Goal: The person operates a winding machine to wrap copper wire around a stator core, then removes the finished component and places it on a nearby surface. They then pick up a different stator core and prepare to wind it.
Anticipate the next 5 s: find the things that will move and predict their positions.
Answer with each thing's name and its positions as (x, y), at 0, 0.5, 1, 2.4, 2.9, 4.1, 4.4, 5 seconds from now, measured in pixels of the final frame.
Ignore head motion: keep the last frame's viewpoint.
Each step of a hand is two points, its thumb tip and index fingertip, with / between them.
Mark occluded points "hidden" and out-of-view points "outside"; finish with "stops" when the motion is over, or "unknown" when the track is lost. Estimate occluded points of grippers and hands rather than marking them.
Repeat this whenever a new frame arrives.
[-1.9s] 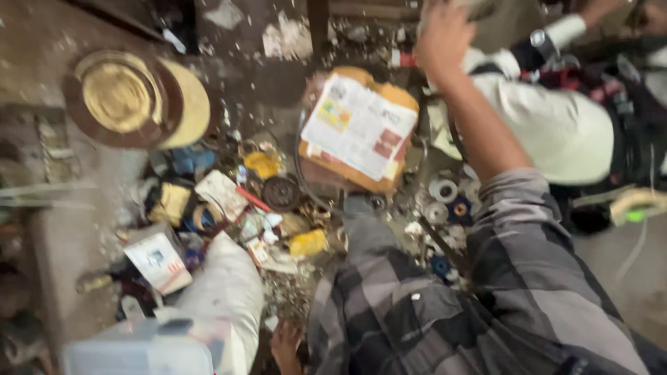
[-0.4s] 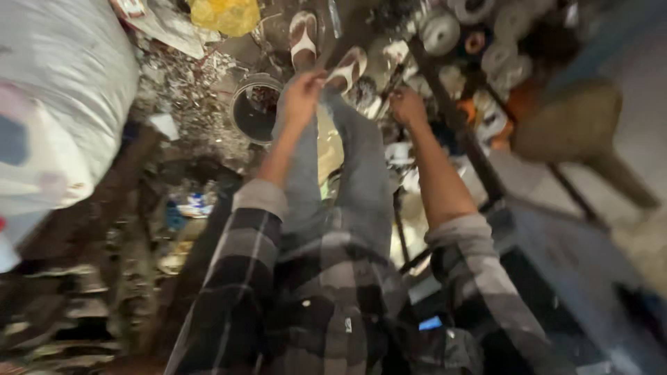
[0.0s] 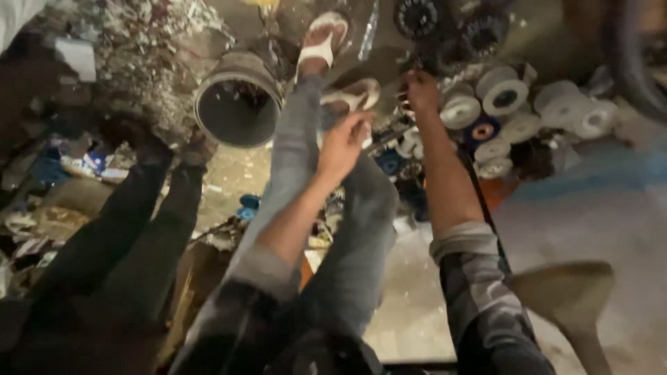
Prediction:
black stator core with shaft: (418, 17) (400, 55) outside outside outside outside outside outside
left hand: (378, 108)/(383, 94) (367, 98)/(374, 89) outside outside outside outside outside outside
right hand: (402, 55)/(400, 65) (398, 33)/(392, 62) outside outside outside outside outside outside

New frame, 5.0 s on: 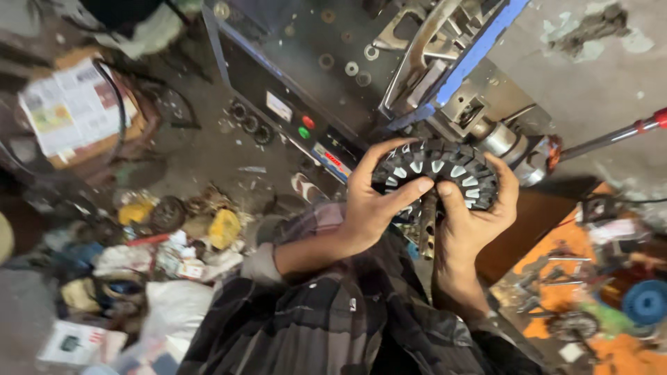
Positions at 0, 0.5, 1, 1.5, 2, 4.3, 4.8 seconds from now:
black stator core with shaft: (434, 179) (509, 149) (547, 73) (544, 36) (551, 7) hidden hidden
left hand: (428, 183)/(415, 143) (500, 147)/(500, 129) (484, 59)/(504, 32) (481, 16)/outside (473, 6)/outside unknown
right hand: (442, 181)/(486, 156) (512, 148)/(560, 111) (541, 68)/(585, 7) (532, 30)/outside (528, 12)/outside unknown

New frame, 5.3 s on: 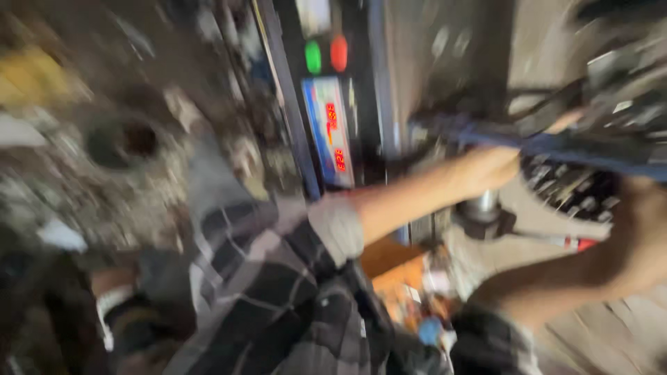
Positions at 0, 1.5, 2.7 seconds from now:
black stator core with shaft: (575, 182) (420, 347) hidden
left hand: (552, 135)/(575, 112) (360, 252)/(362, 242) (303, 186)/(306, 179)
right hand: (596, 153)/(636, 141) (443, 350)/(447, 360) (508, 287)/(510, 280)

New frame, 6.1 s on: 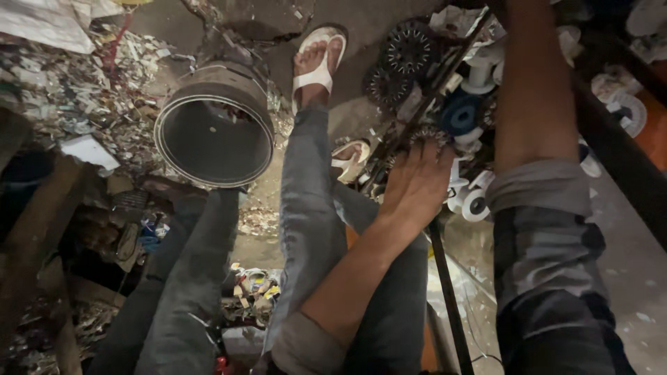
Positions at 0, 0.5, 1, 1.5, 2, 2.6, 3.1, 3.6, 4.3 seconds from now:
rusty brown stator core with shaft: hidden hidden hidden (415, 214) outside outside outside outside outside
left hand: (435, 178)/(445, 150) (439, 175)/(451, 148) (408, 158)/(415, 137) (335, 299)/(284, 235) outside outside outside outside outside

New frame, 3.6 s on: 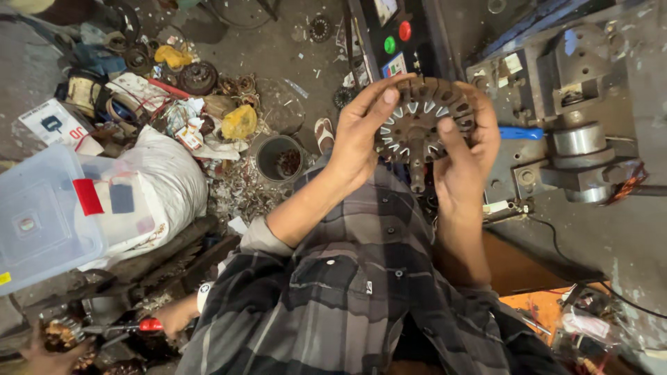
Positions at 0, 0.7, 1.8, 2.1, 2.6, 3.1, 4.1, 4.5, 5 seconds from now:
rusty brown stator core with shaft: (422, 121) (419, 130) (430, 115) (431, 113) (433, 118) (461, 108) (471, 149) (492, 148) (495, 144)
left hand: (393, 95)/(410, 81) (388, 102)/(407, 87) (395, 82)/(417, 71) (396, 80)/(417, 70) (421, 80)/(443, 71) (385, 104)/(433, 66) (475, 119)/(496, 69) (470, 157)/(482, 95) (486, 151)/(482, 99)
right hand: (444, 121)/(459, 89) (482, 121)/(468, 89) (439, 147)/(455, 115) (440, 148)/(455, 117) (456, 152)/(508, 127) (517, 115)/(556, 104) (555, 136)/(514, 92) (590, 162)/(555, 107) (598, 160)/(557, 111)

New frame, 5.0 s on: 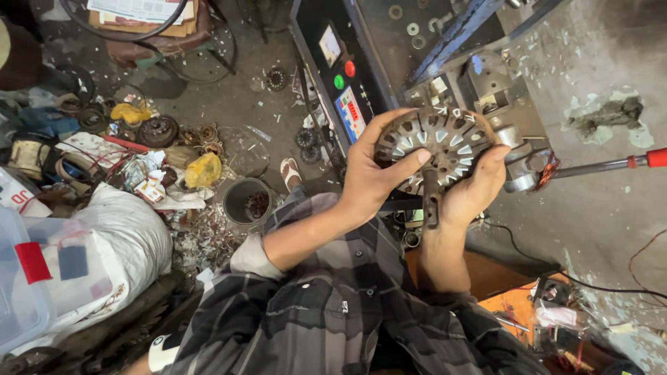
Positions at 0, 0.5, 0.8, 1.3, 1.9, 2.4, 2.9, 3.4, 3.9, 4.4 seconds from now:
rusty brown stator core with shaft: (431, 150) (427, 154) (428, 155) (425, 154) (422, 152) (420, 151) (421, 153) (419, 152) stops
left hand: (425, 156)/(414, 114) (419, 157)/(407, 118) (422, 162)/(410, 123) (419, 158)/(405, 120) (414, 157)/(399, 118) (415, 156)/(400, 118) (415, 156)/(400, 119) (412, 156)/(398, 119) stops
right hand: (510, 151)/(474, 119) (443, 152)/(463, 133) (444, 155)/(469, 134) (438, 155)/(462, 131) (437, 151)/(456, 129) (443, 152)/(458, 131) (442, 151)/(454, 130) (439, 153)/(455, 132) (435, 160)/(456, 131) (433, 160)/(457, 131)

